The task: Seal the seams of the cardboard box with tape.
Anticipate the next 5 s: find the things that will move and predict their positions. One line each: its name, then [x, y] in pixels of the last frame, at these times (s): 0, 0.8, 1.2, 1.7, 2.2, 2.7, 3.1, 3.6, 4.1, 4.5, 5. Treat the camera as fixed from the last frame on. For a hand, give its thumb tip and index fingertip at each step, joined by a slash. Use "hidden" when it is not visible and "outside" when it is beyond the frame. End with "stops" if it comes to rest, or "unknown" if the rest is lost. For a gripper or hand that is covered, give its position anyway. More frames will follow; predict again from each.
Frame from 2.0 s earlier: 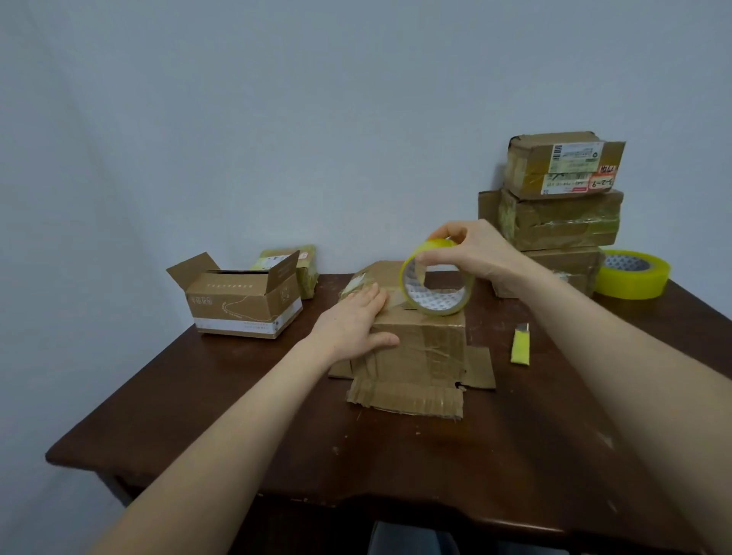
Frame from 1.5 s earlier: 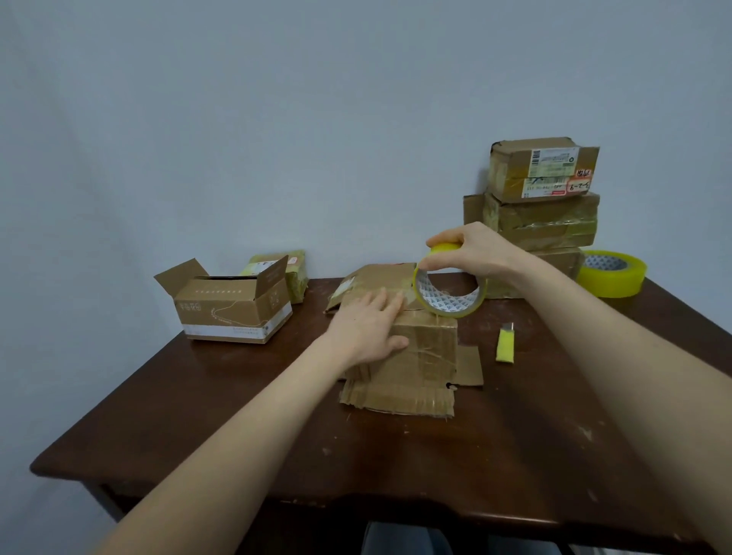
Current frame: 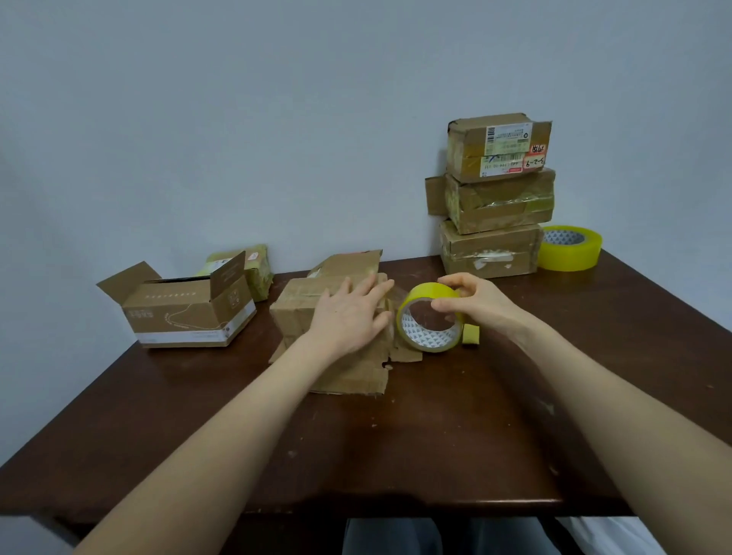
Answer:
smaller yellow tape roll: [430, 318] [437, 320] [437, 320] [437, 320] [433, 322] [444, 328] [443, 328] [441, 326] [442, 328] [456, 324] [510, 297]
cardboard box with white shipping label: [332, 326] [325, 317] [325, 314] [324, 315] [325, 314] [321, 318] [322, 318] [328, 315] [328, 313] [323, 316] [339, 305]
yellow utility knife: [470, 333] [470, 333] [483, 334] [438, 248] [388, 262] [378, 273] [385, 279] [392, 286] [393, 291] [425, 316] [461, 344]
left hand: [392, 310]/[392, 275] [402, 281]/[394, 261] [405, 263]/[403, 253] [419, 241]/[422, 262] [382, 268]/[375, 282] [374, 280]/[369, 292] [379, 284]/[372, 294] [389, 284]/[381, 290] [394, 285]/[381, 292] [388, 300]/[376, 300] [470, 332]/[454, 325]
right hand: [427, 306]/[431, 288] [493, 279]/[486, 282] [468, 325]/[469, 322] [441, 260]/[453, 257] [412, 291]/[428, 287] [414, 296]/[417, 286] [412, 298]/[409, 298] [427, 282]/[425, 292] [436, 285]/[426, 293] [443, 275]/[438, 285] [505, 247]/[500, 256]

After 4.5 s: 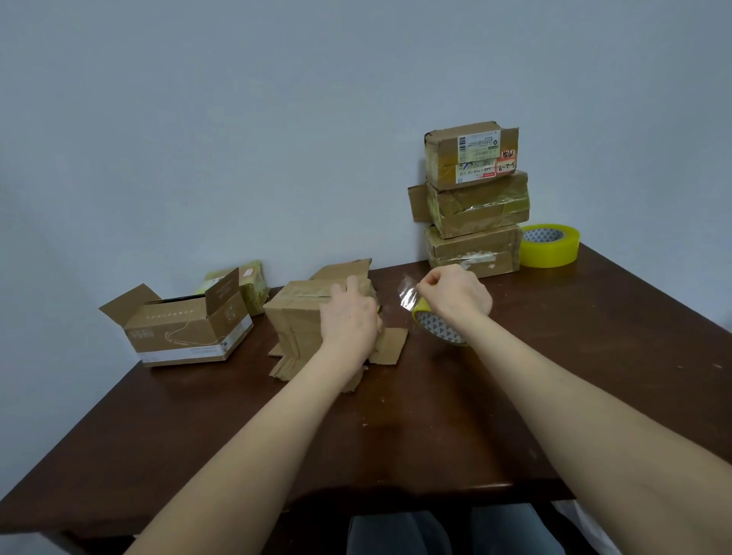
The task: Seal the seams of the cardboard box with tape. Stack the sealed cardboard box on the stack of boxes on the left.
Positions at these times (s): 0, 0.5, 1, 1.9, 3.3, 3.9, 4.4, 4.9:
smaller yellow tape roll: [438, 324] [485, 295] [483, 293] [467, 298] [490, 313] stops
cardboard box with white shipping label: [311, 324] [325, 313] [325, 313] [325, 313] [325, 331] [326, 332] [245, 249] [144, 235]
yellow utility knife: [412, 317] [452, 342] [445, 359] stops
left hand: [373, 305]/[362, 306] [452, 331]/[438, 326] [468, 261]/[468, 263] [448, 246]/[430, 260] [306, 293]/[287, 308] [268, 290]/[286, 308] [181, 239]/[182, 237] [104, 265]/[78, 242]
right hand: [424, 279]/[420, 288] [480, 248]/[476, 257] [480, 250]/[477, 256] [461, 284]/[459, 272] [331, 290]/[363, 294] [346, 284]/[365, 295] [284, 236]/[296, 224] [197, 235]/[192, 219]

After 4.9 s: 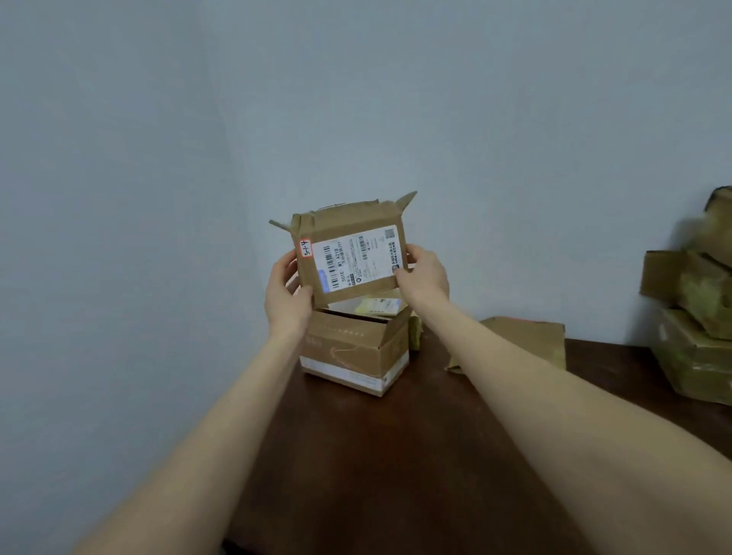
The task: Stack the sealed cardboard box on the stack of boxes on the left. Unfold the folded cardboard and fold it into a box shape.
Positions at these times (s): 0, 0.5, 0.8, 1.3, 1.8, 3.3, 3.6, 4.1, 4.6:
cardboard box with white shipping label: [349, 252] [382, 280] stops
cardboard box with red sticker: [520, 343] [520, 343] [520, 343] [517, 347] [525, 333] [571, 437] [568, 440] [550, 437] [551, 446]
left hand: [314, 276]/[300, 249] [348, 312]/[343, 295] [399, 295]/[403, 277] [472, 334]/[448, 327] [482, 319]/[454, 322] [574, 422]/[495, 337] [541, 411]/[498, 337] [514, 383]/[502, 359] [505, 368]/[515, 362]
right hand: [398, 263]/[395, 244] [427, 276]/[422, 289] [456, 303]/[462, 302] [550, 340]/[570, 353] [557, 350]/[564, 341] [594, 435]/[638, 387] [591, 447]/[640, 362] [595, 403]/[573, 385] [554, 401]/[551, 352]

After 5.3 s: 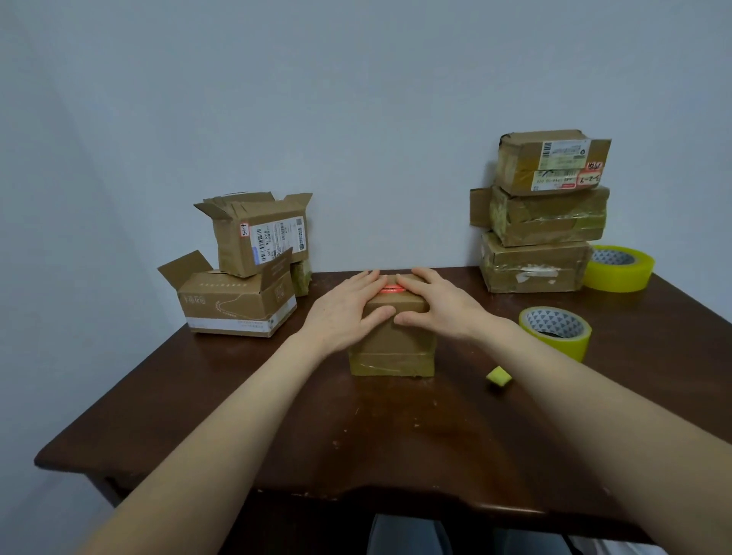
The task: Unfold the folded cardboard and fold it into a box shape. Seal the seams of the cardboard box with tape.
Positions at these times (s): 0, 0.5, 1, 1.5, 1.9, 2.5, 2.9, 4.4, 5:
smaller yellow tape roll: [555, 332] [555, 332] [555, 332] [555, 332] [545, 335] [508, 258] [446, 223] [402, 260] [407, 257]
left hand: [392, 303]/[387, 270] [392, 312]/[386, 271] [385, 311]/[384, 268] [452, 270]/[457, 246] [502, 323]/[513, 296] [499, 224]/[465, 211] [413, 197]/[413, 211] [338, 300]/[345, 312] [415, 315]/[377, 268]
right hand: [391, 315]/[395, 273] [394, 315]/[393, 272] [404, 335]/[407, 267] [492, 297]/[483, 257] [556, 341]/[558, 316] [533, 253]/[520, 252] [446, 215]/[455, 190] [373, 245]/[391, 227] [407, 252]/[417, 225]

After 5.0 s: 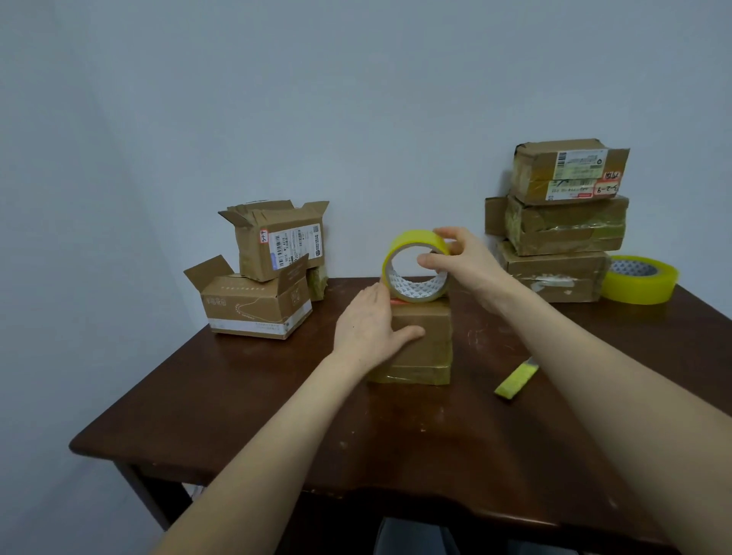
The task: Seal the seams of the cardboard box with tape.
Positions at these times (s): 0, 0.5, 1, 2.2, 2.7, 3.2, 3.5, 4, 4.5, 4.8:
smaller yellow tape roll: [417, 266] [458, 268] [469, 267] [495, 299] [499, 305] [506, 312] [516, 331] [499, 336] [483, 325] [492, 327]
cardboard box with red sticker: [412, 340] [414, 338] [422, 338] [412, 341] [412, 336] [410, 334] [407, 330] [402, 326] stops
left hand: [424, 322]/[388, 275] [420, 320]/[399, 273] [465, 324]/[424, 281] [449, 325]/[433, 278] [455, 333]/[452, 276] [450, 328]/[451, 276] [444, 325]/[450, 276] [439, 323]/[447, 289] [444, 319]/[449, 283] [452, 319]/[451, 275]
right hand: [416, 261]/[428, 234] [445, 249]/[450, 244] [467, 258]/[478, 259] [498, 289]/[491, 273] [504, 300]/[504, 281] [506, 309]/[507, 290] [510, 326]/[508, 303] [485, 320]/[485, 301] [468, 314]/[473, 287] [483, 322]/[495, 287]

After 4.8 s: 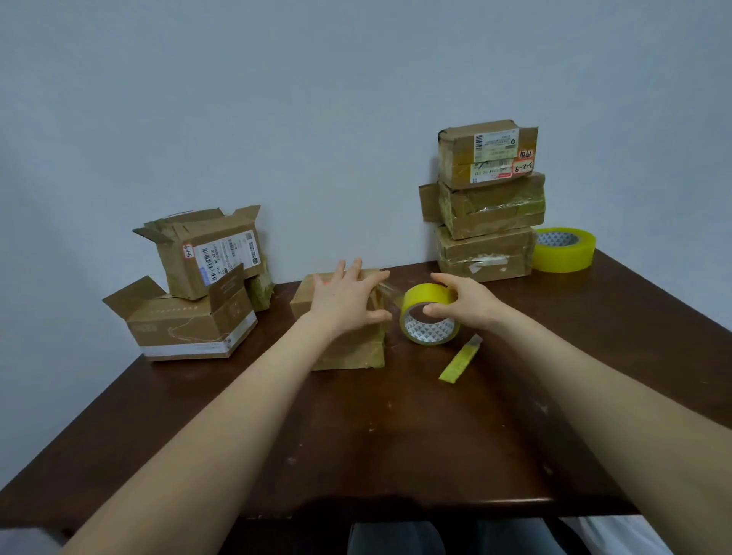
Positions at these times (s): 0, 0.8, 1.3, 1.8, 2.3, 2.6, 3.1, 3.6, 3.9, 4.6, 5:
smaller yellow tape roll: [430, 315] [432, 315] [432, 315] [434, 321] [429, 326] [424, 329] [426, 331] [427, 331] [432, 331] [462, 304] [469, 303]
cardboard box with red sticker: [342, 324] [342, 321] [342, 321] [342, 318] [341, 324] [339, 326] [336, 319] [348, 299] [346, 301] [331, 307] [331, 307]
yellow utility knife: [461, 359] [473, 353] [392, 269] [373, 269] [368, 278] [372, 276] [389, 299] [393, 306] [398, 322] [411, 358] [411, 358]
left hand: [391, 312]/[386, 268] [474, 367]/[449, 351] [390, 273]/[377, 280] [369, 276]/[358, 277] [367, 285]/[355, 290] [365, 282]/[357, 281] [381, 301]/[383, 289] [374, 309]/[382, 293] [371, 309]/[379, 298] [437, 268]/[433, 265] [454, 260]/[454, 268]
right hand: [422, 310]/[431, 274] [487, 276]/[478, 273] [448, 281]/[462, 265] [406, 296]/[415, 285] [415, 291]/[410, 294] [417, 290]/[411, 296] [420, 290]/[412, 296] [419, 290]/[410, 297] [422, 285]/[414, 292] [457, 265]/[453, 270] [454, 279]/[460, 271]

